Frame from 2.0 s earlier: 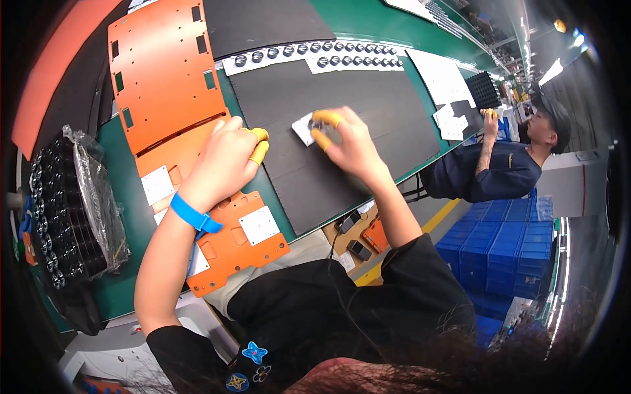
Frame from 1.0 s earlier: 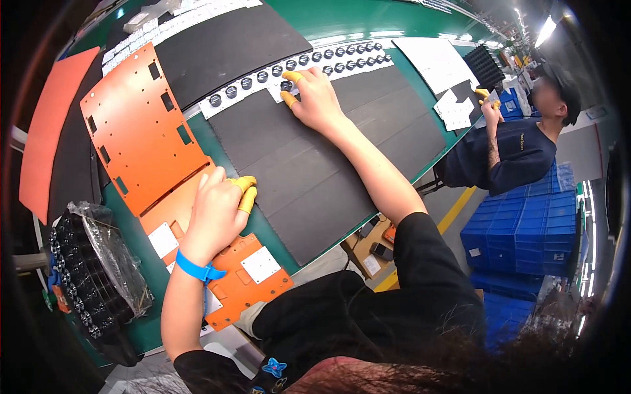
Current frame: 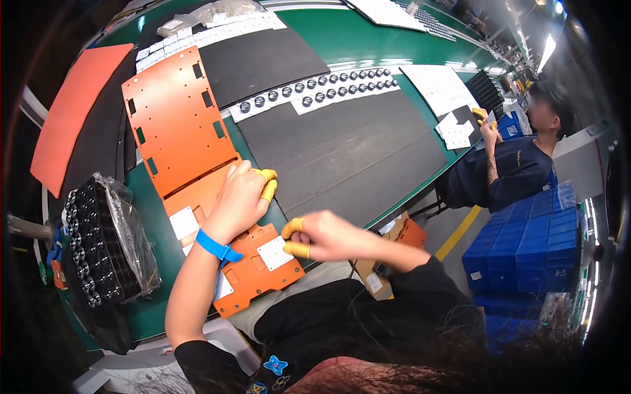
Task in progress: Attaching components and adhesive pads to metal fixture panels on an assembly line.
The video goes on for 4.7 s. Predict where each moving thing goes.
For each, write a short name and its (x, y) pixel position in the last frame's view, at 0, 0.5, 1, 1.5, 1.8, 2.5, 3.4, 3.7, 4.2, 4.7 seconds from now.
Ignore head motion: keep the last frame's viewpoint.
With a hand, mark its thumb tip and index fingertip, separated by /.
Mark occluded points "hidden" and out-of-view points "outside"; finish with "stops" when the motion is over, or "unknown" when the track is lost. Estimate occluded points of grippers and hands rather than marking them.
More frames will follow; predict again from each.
white square plate with black lens: (275, 253) (275, 251) (277, 248) (277, 249) (294, 208) (321, 165) (297, 124) (291, 109) stops
right hand: (290, 245)/(293, 234) (287, 249)/(289, 231) (277, 246)/(299, 246) (280, 243)/(300, 246) (300, 201)/(312, 212) (335, 169)/(337, 155) (303, 126)/(301, 113) (298, 111)/(297, 95) (298, 112)/(296, 96) (300, 111)/(300, 90)

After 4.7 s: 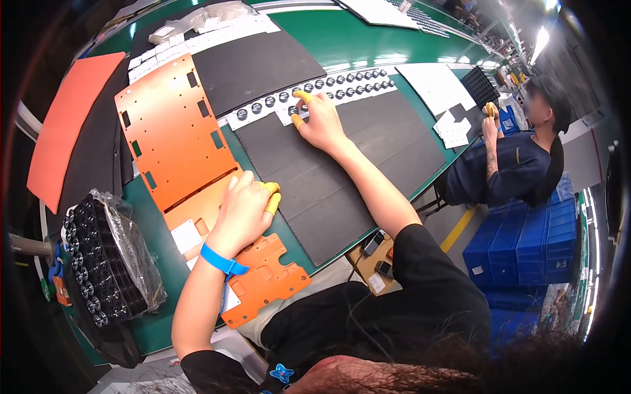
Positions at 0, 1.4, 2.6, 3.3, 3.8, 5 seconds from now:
white square plate with black lens: (186, 236) (186, 236) (185, 229) (221, 192) (274, 139) (281, 121)
right hand: (297, 116)/(296, 94) (295, 112)/(293, 95) (195, 267)/(188, 254) (234, 199)/(223, 196) (289, 144)/(285, 138) (286, 124)/(284, 111)

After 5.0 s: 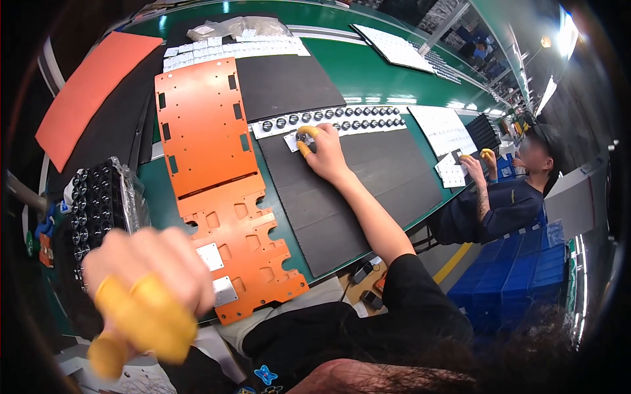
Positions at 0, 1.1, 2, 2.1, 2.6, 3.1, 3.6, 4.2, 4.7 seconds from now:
white square plate with black lens: (209, 257) (209, 257) (209, 257) (209, 257) (209, 257) (209, 257) (209, 257) (209, 257) (197, 263)
left hand: (123, 365)/(152, 333) (280, 208)/(263, 214) (277, 207)/(263, 211) (277, 208)/(264, 211) (276, 208)/(263, 211) (272, 199)/(261, 201) (278, 197)/(266, 200) (280, 180)/(277, 182) (302, 370)/(290, 358)
right hand: (300, 144)/(300, 131) (299, 141)/(300, 125) (297, 143)/(296, 124) (295, 141)/(295, 123) (295, 141)/(296, 122) (280, 175)/(280, 169) (276, 265)/(294, 262) (241, 310)/(235, 297) (202, 282)/(206, 265)

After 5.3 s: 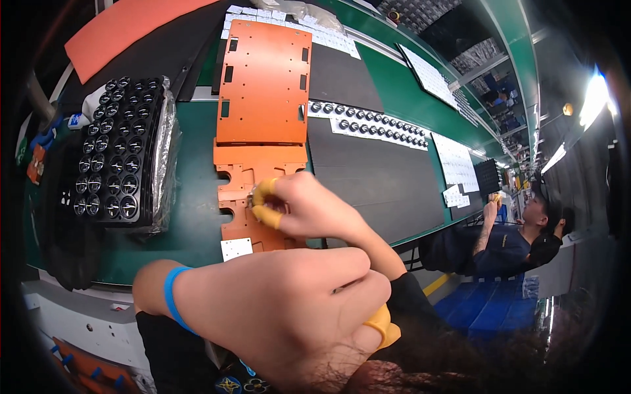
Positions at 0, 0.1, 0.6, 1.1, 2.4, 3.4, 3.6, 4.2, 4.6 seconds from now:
white square plate with black lens: (255, 200) (274, 193) (326, 148) (320, 158) (328, 156) (328, 141) (320, 127) stops
left hand: (331, 322)/(338, 307) (340, 322)/(338, 303) (331, 289)/(349, 263) (399, 253)/(371, 212) (373, 300)/(364, 282) (300, 172)/(283, 173) stops
right hand: (263, 209)/(263, 204) (289, 192)/(288, 188) (337, 151)/(337, 149) (332, 161)/(332, 146) (332, 159)/(332, 147) (332, 141)/(339, 133) (325, 128)/(333, 120) stops

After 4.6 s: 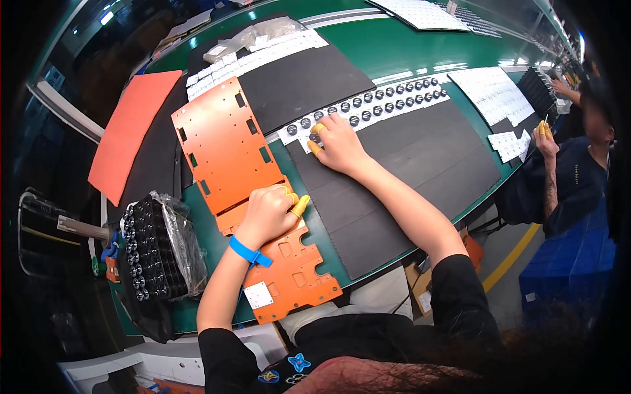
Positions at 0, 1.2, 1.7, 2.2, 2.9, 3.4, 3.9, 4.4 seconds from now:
white square plate with black lens: (258, 295) (266, 304) (356, 202) (365, 201) (300, 155) (299, 147) stops
left hand: (303, 202)/(289, 207) (314, 184)/(302, 191) (317, 186)/(311, 186) (310, 190)/(300, 196) (308, 194)/(298, 197) (307, 196)/(296, 200) stops
right hand: (312, 142)/(316, 133) (272, 309)/(266, 300) (371, 212)/(372, 204) (383, 211)/(385, 203) (311, 157)/(307, 143) (308, 148)/(306, 138) (306, 132)/(301, 118) (296, 132)/(290, 122)

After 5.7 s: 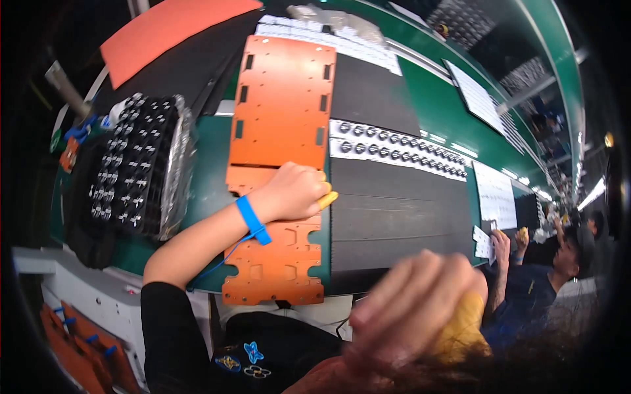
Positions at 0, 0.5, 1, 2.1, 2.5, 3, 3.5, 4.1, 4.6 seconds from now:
left hand: (326, 195)/(309, 195) (325, 186)/(306, 188) (327, 195)/(307, 198) (318, 193)/(302, 192) (317, 191)/(302, 191) (322, 192)/(307, 191) (323, 191)/(309, 189) (318, 276)/(303, 255) (303, 344)/(287, 334)
right hand: (448, 333)/(398, 346) (484, 293)/(475, 312) (520, 285)/(508, 306) (380, 350)/(277, 339) (392, 348)/(329, 368) (468, 121)/(430, 86) (487, 137)/(464, 127) (485, 293)/(419, 269) (361, 390)/(377, 349)

